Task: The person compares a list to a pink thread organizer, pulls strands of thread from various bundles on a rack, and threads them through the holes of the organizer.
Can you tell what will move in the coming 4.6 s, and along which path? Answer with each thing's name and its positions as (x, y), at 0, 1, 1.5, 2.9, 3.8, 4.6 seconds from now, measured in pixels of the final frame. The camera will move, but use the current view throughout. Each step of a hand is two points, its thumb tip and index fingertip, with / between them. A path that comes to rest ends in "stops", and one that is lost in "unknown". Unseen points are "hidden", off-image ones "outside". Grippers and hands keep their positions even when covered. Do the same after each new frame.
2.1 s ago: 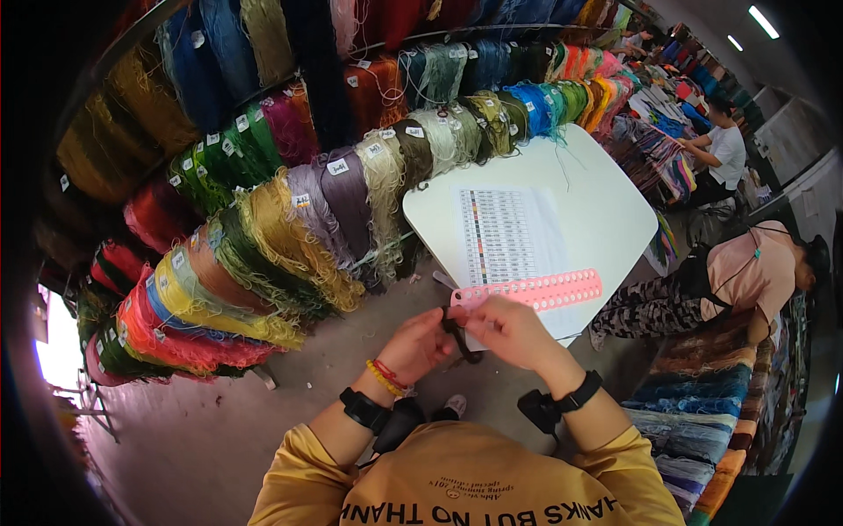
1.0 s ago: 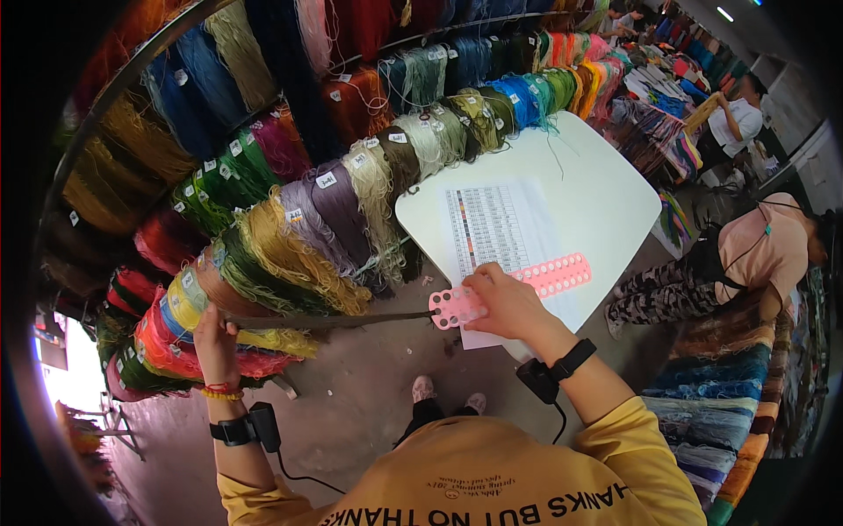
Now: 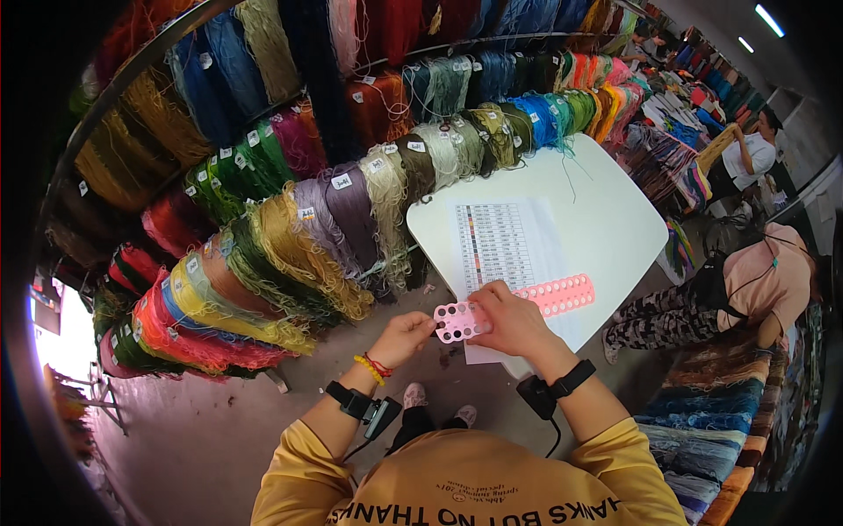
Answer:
pink thread organizer: (516, 305) (532, 303) (533, 304) (553, 291) stops
dark olive thread strands: (432, 325) (452, 322) (453, 319) hidden hidden hidden
left hand: (433, 324)/(437, 329) (452, 312)/(456, 321) (446, 318)/(451, 318) (505, 382)/(503, 388) (579, 224)/(577, 231) (584, 177)/(587, 179)
right hand: (474, 341)/(475, 301) (492, 333)/(499, 295) (548, 318)/(555, 296) (646, 208)/(646, 209) (643, 143)/(642, 146) (609, 72)/(605, 73)

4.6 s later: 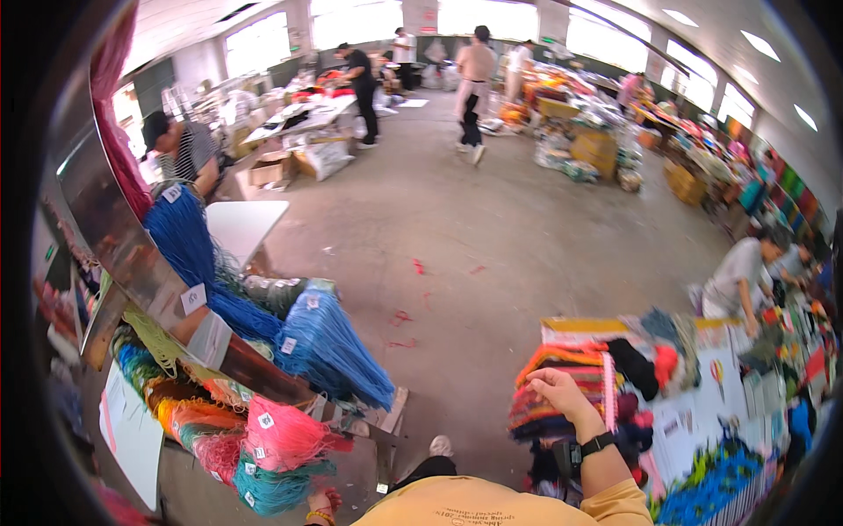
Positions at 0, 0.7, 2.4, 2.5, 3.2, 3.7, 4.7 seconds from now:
left hand: (322, 483)/(334, 489) (375, 453)/(370, 458) (81, 159)/(78, 154) (79, 159)/(75, 154) unknown
right hand: (533, 383)/(529, 379) (367, 198)/(360, 200) (88, 158)/(82, 166) (87, 160)/(81, 167) (82, 166)/(78, 175) (89, 162)/(86, 170) (93, 169)/(90, 176)

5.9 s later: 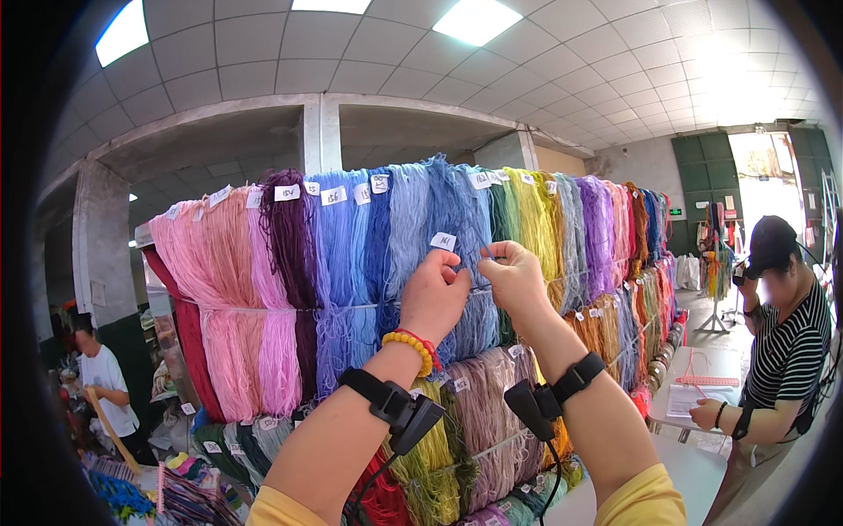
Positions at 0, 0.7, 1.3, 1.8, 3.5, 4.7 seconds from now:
blue thread strands: (474, 260) (466, 260) (473, 272) (476, 248) hidden outside
left hand: (466, 272)/(456, 267) (463, 284)/(453, 280) (463, 238)/(460, 203) (447, 187)/(439, 162) outside unknown
right hand: (479, 258)/(481, 254) (467, 258)/(470, 260) (485, 239)/(480, 250) (492, 261)/(482, 275) unknown

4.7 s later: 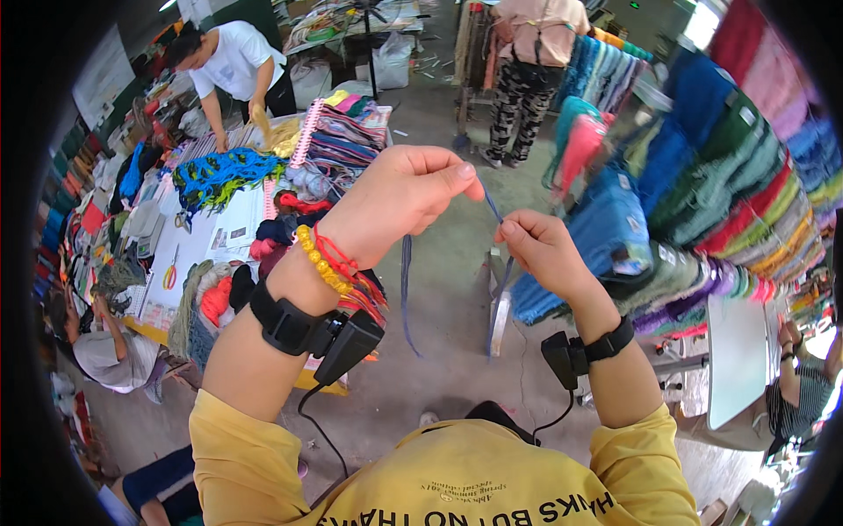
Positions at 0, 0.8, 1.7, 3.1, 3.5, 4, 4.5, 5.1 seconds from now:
blue thread strands: (490, 204) (429, 83) (563, 62) (662, 119) (663, 133) (669, 134) (683, 149) (689, 155)
left hand: (473, 173)/(474, 200) (443, 57)/(445, 67) (570, 55)/(566, 61) (638, 122)/(637, 124) (661, 138)/(659, 140) (663, 125)/(662, 128) (643, 105)/(642, 107) (710, 170)/(708, 175)
right hand: (504, 227)/(501, 244) (453, 68)/(450, 49) (573, 56)/(574, 61) (685, 125)/(680, 124) (687, 146)/(683, 145) (686, 145)/(682, 144) (696, 159)/(695, 158) (696, 165)/(693, 166)

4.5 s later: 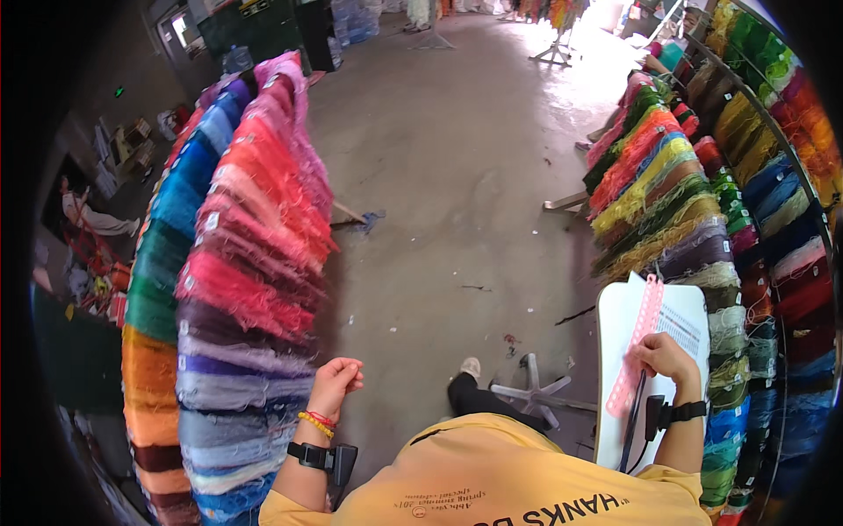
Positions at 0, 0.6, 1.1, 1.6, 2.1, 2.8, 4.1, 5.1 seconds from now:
pink thread organizer: (637, 345) (637, 345) (648, 332) (646, 311) (644, 314) (649, 309) (633, 337) (630, 328)
dark olive thread strands: (651, 275) (651, 275) (656, 283) (661, 285) (662, 289) (658, 292) (654, 305) hidden
blue thread strands: (635, 414) (639, 391) (703, 355) (676, 372) (678, 373) (672, 389) (663, 402) (658, 405)
left hand: (355, 364)/(360, 365) (620, 272)/(616, 275) (644, 296)/(640, 299) (646, 301)/(646, 304) (649, 303)/(649, 310) (645, 308)/(645, 316) (647, 317)/(642, 324) (641, 311)/(637, 319)
right hand: (635, 352)/(640, 365) (635, 349)/(630, 358) (706, 343)/(700, 346) (650, 305)/(654, 307) (651, 311)/(654, 313) (654, 310)/(653, 316) (653, 315)/(649, 322) (649, 304)/(646, 316)

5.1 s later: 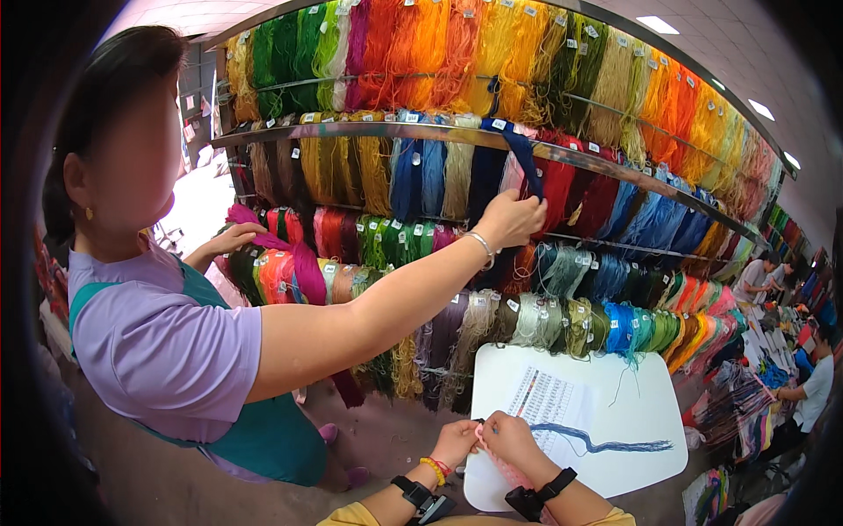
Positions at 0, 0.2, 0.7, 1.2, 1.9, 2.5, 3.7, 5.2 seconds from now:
pink thread organizer: (508, 469) (516, 471) (504, 471) (508, 473) (501, 456) (579, 452) (579, 456) (547, 432)
dark olive thread strands: hidden hidden (467, 427) (463, 429) (472, 429) (487, 442) (498, 454) (490, 376)
blue thread strands: (587, 442) (584, 440) (560, 437) (556, 437) (556, 442) (462, 456) (494, 460) (499, 371)
left hand: (482, 429)/(486, 431) (480, 430)/(482, 434) (448, 435)/(455, 432) (442, 423)/(456, 421) (468, 437)/(478, 437) (394, 450)/(387, 467) (498, 472)/(492, 464) (529, 465)/(527, 449)
right hand: (481, 427)/(490, 429) (485, 430)/(496, 419) (499, 440)/(500, 428) (500, 440)/(503, 433) (493, 464)/(501, 427) (545, 463)/(538, 411) (542, 471)/(526, 436) (522, 400)/(531, 370)

